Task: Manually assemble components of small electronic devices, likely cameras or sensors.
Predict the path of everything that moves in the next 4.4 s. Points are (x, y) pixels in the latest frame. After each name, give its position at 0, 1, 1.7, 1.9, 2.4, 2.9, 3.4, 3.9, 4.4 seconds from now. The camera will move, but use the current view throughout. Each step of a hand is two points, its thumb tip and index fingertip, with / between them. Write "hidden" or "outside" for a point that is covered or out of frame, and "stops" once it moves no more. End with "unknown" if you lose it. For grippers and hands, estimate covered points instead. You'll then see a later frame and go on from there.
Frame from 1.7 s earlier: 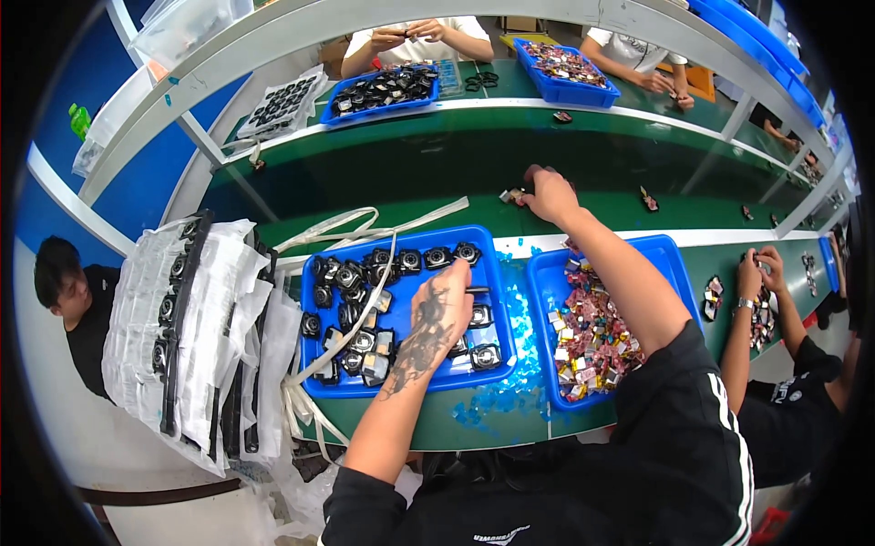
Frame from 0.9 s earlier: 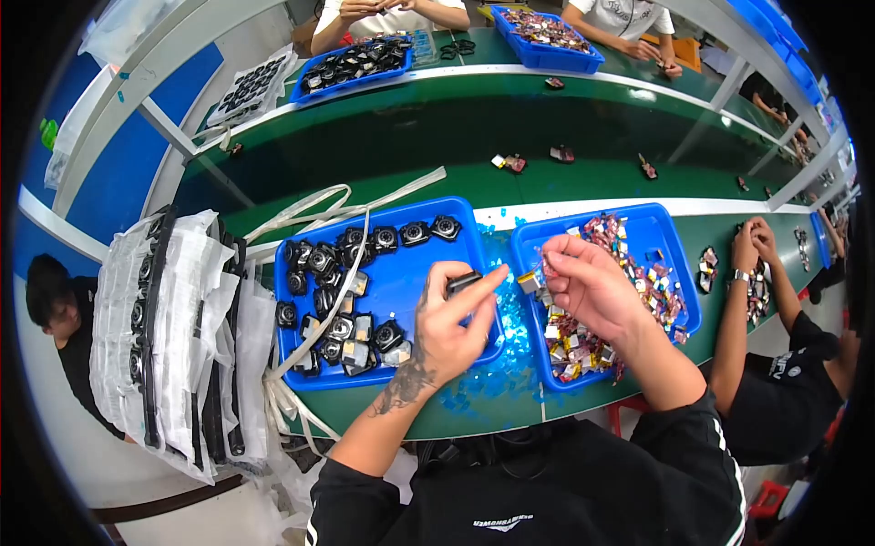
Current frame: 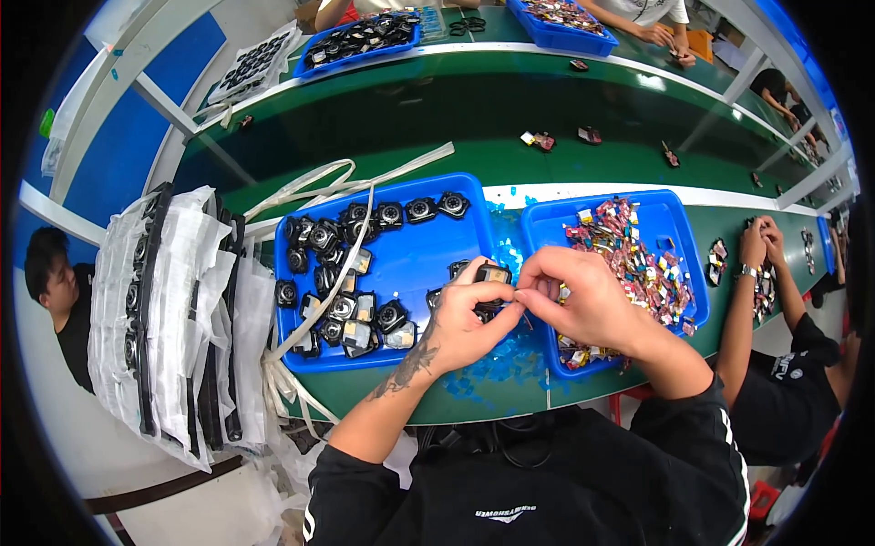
black camera housing: (492, 278) (481, 277) (473, 276) (471, 281) (519, 284) (524, 280) (526, 281) (525, 278) (518, 287)
red circuit board with battery: (524, 293) (514, 290) (497, 305) (509, 307) (540, 320) (527, 320) (534, 321) (524, 319) (538, 306)
left hand: (517, 311)/(515, 301) (500, 284)/(507, 253) (510, 293)/(514, 280) (513, 296)/(514, 285) (507, 296)/(510, 246) (516, 303)/(520, 259) (518, 308)/(522, 261) (508, 292)/(509, 247) (524, 313)/(532, 284)
right hand: (524, 297)/(527, 288) (540, 289)/(542, 275) (535, 299)/(535, 291) (565, 290)/(570, 278) (544, 307)/(543, 291) (531, 293)/(534, 285) (530, 295)/(539, 295) (519, 326)/(536, 304) (549, 305)/(549, 289)

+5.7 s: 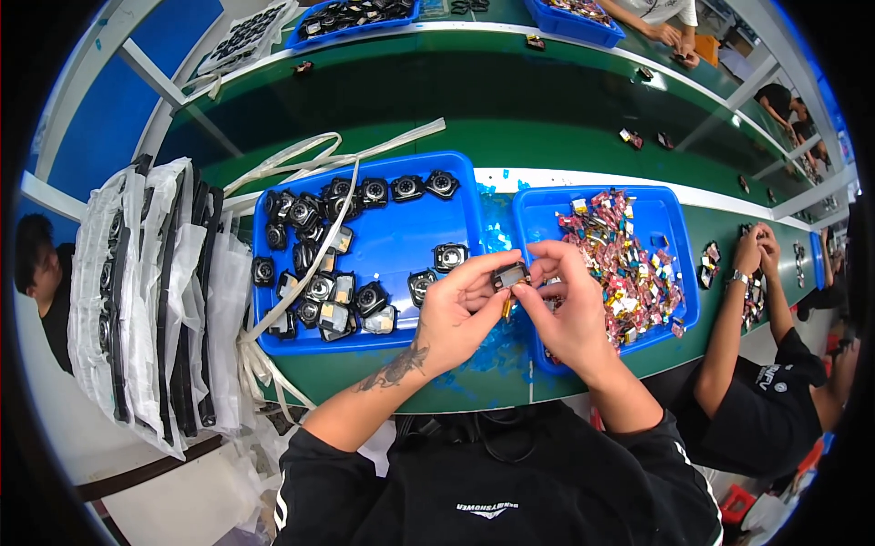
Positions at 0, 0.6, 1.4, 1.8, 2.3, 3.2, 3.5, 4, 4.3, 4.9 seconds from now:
black camera housing: (510, 276) (526, 120) (641, 143) stops
red circuit board with battery: (517, 289) (526, 128) (638, 141) stops
black camera housing: hidden hidden (446, 240) (446, 245) (466, 261) (471, 271) (480, 278) (466, 262) (485, 276) (481, 255)
red circuit board with battery: hidden hidden hidden (599, 225) (598, 258) (513, 313) (518, 309) (505, 284) (516, 293) (498, 286)
left hand: (506, 291)/(514, 253) (448, 253)/(439, 214) (435, 233)/(460, 220) (453, 249)/(457, 225) (482, 280)/(498, 242) (508, 306)/(503, 299) (513, 316)/(512, 306) (500, 288)/(500, 285) (511, 304)/(515, 303) (484, 274)/(470, 221)
right hand: (519, 285)/(533, 250) (531, 131)/(535, 104) (586, 229)/(581, 220) (596, 245)/(597, 235) (600, 266)/(598, 246) (525, 302)/(528, 273) (527, 296)/(534, 287) (538, 289)/(538, 277) (524, 296)/(516, 278) (507, 284)/(510, 268)

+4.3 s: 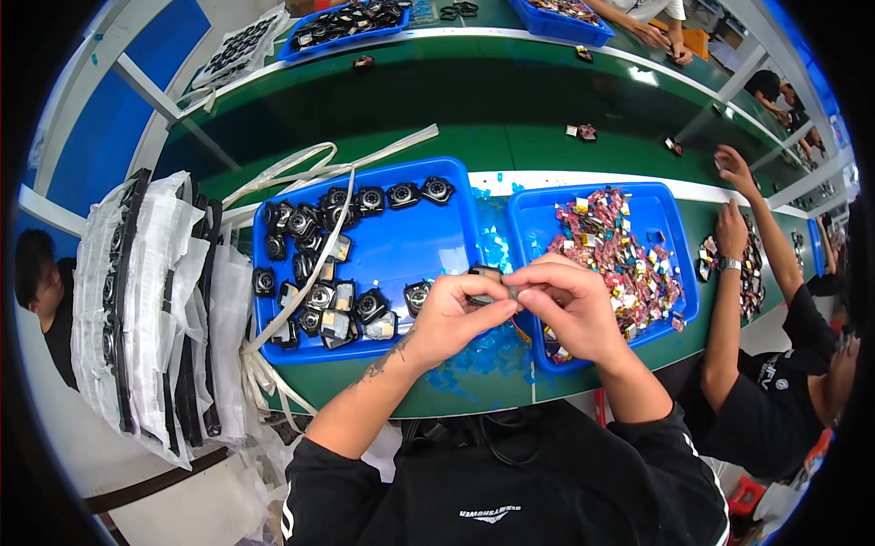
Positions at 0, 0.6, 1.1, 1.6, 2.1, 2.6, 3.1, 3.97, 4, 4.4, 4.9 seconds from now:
black camera housing: (484, 278) (478, 260) (495, 262) (497, 265) (496, 261) (497, 267) (513, 280) (482, 272) (470, 276) (541, 128) (562, 132)
red circuit board with battery: (515, 295) (496, 291) (502, 295) (505, 298) (507, 288) (506, 294) (530, 292) (488, 279) (475, 280) (536, 126) (560, 128)
left hand: (510, 305)/(515, 305) (483, 277)/(467, 225) (494, 282)/(500, 244) (497, 286)/(502, 245) (491, 274)/(488, 232) (499, 300)/(511, 271) (509, 308)/(514, 299) (502, 294)/(492, 240) (501, 291)/(480, 230) (385, 321)/(364, 288) (373, 242)/(377, 233)
right hand: (523, 297)/(515, 280) (506, 286)/(509, 270) (507, 273)/(510, 267) (507, 276)/(513, 269) (521, 274)/(532, 257) (523, 293)/(517, 280) (533, 298)/(535, 289) (514, 286)/(521, 249) (512, 285)/(516, 246) (530, 140)/(540, 119) (575, 200)/(573, 195)

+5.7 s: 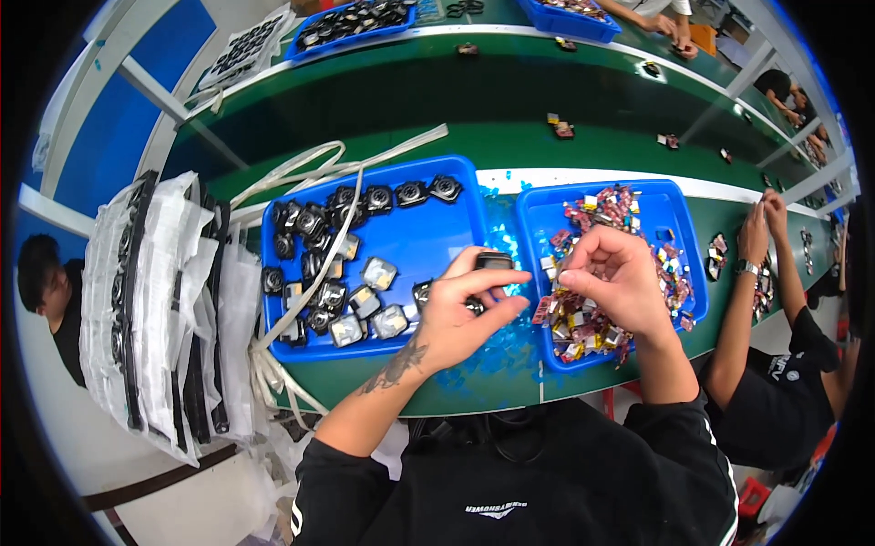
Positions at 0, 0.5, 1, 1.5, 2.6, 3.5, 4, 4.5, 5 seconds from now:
black camera housing: (494, 265) (475, 274) (489, 282) (497, 259) (516, 269) (517, 266) (511, 278) (518, 286) (519, 285)
red circuit board with battery: (555, 293) (507, 299) (511, 295) (503, 286) (517, 301) (535, 293) (533, 302) (534, 301) (527, 288)
left hand: (521, 305)/(527, 277) (509, 290)/(510, 282) (513, 305)/(516, 305) (495, 278)/(488, 228) (507, 291)/(511, 250) (492, 276)/(492, 239) (516, 305)/(527, 279) (517, 305)/(525, 296) (520, 305)/(526, 261)
right hand: (561, 278)/(571, 268) (523, 297)/(533, 290) (525, 297)/(516, 285) (521, 279)/(524, 271) (522, 278)/(526, 276) (533, 285)/(552, 262) (546, 297)/(541, 288) (544, 298)/(546, 289) (535, 288)/(556, 276)

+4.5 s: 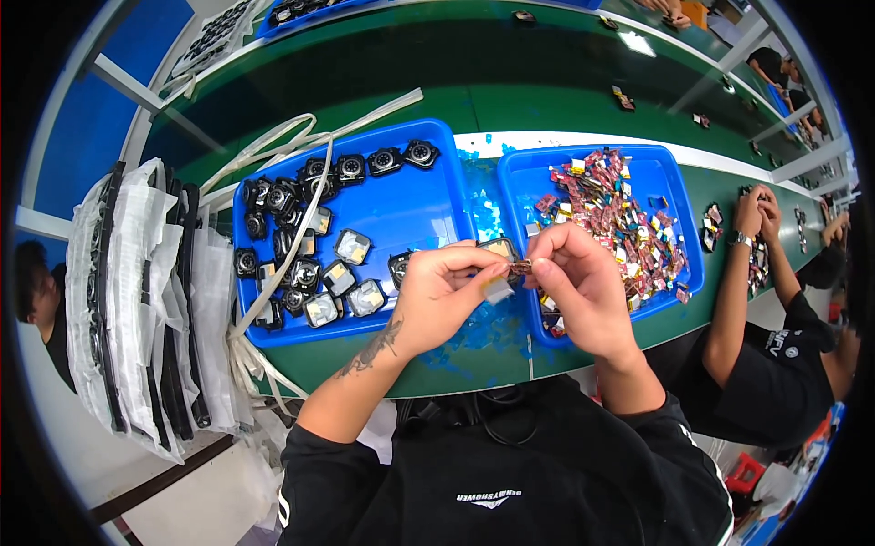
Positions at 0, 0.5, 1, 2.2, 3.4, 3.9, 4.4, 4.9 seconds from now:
black camera housing: (498, 253) (498, 252) (496, 252) (551, 92) stops
red circuit board with battery: (517, 269) (508, 255) (502, 258) (547, 87) stops
black camera housing: hidden hidden hidden (379, 212) (453, 261) (358, 194) (390, 199) (435, 225)
red circuit board with battery: hidden hidden hidden hidden (514, 266) (443, 233) (443, 199) (482, 255)
left hand: (501, 275)/(509, 265) (503, 275)/(508, 228) (500, 271)/(503, 216) (381, 210)/(377, 185) (496, 273)/(503, 248) (351, 189)/(353, 163) (422, 214)/(429, 199) (471, 255)/(467, 241)
right hand: (529, 267)/(531, 257) (519, 256)/(541, 243) (514, 261)/(540, 246) (552, 157)/(549, 155) (522, 262)/(519, 256) (473, 245)/(466, 229) (444, 202)/(450, 194) (481, 232)/(481, 236)

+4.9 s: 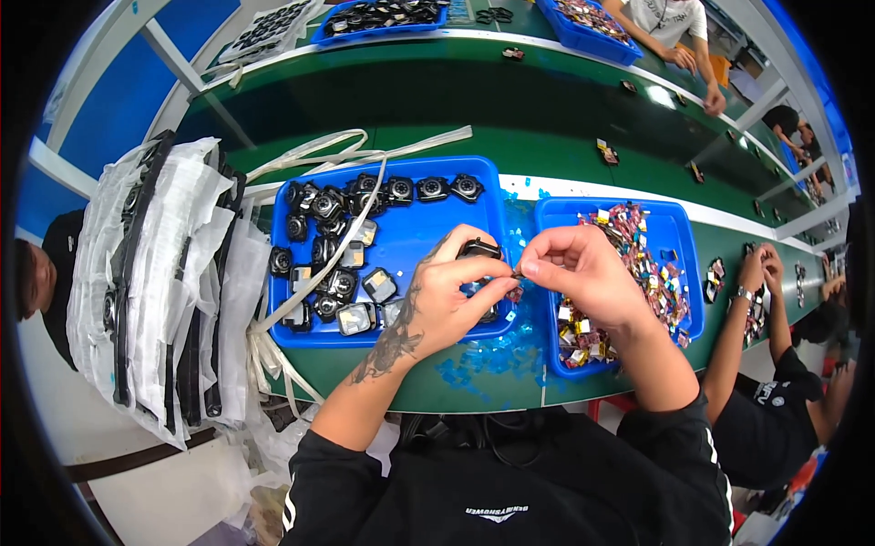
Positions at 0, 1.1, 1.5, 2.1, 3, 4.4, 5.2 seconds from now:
black camera housing: (480, 254) (489, 246) (511, 252) (517, 252) (513, 254) (522, 281) (518, 281)
red circuit board with battery: (515, 287) (536, 255) (521, 276) (522, 272) (523, 281) (538, 288) (525, 288)
left hand: (509, 285)/(507, 272) (493, 259)/(488, 209) (510, 275)/(515, 230) (514, 279)/(523, 236) (508, 273)/(513, 233) (519, 290)/(536, 259) (521, 295)/(516, 251)
right hand: (523, 265)/(521, 269) (542, 259)/(538, 245) (524, 268)/(530, 258) (522, 268)/(526, 260) (537, 292)/(549, 261) (550, 290)/(563, 262) (533, 287)/(543, 258)

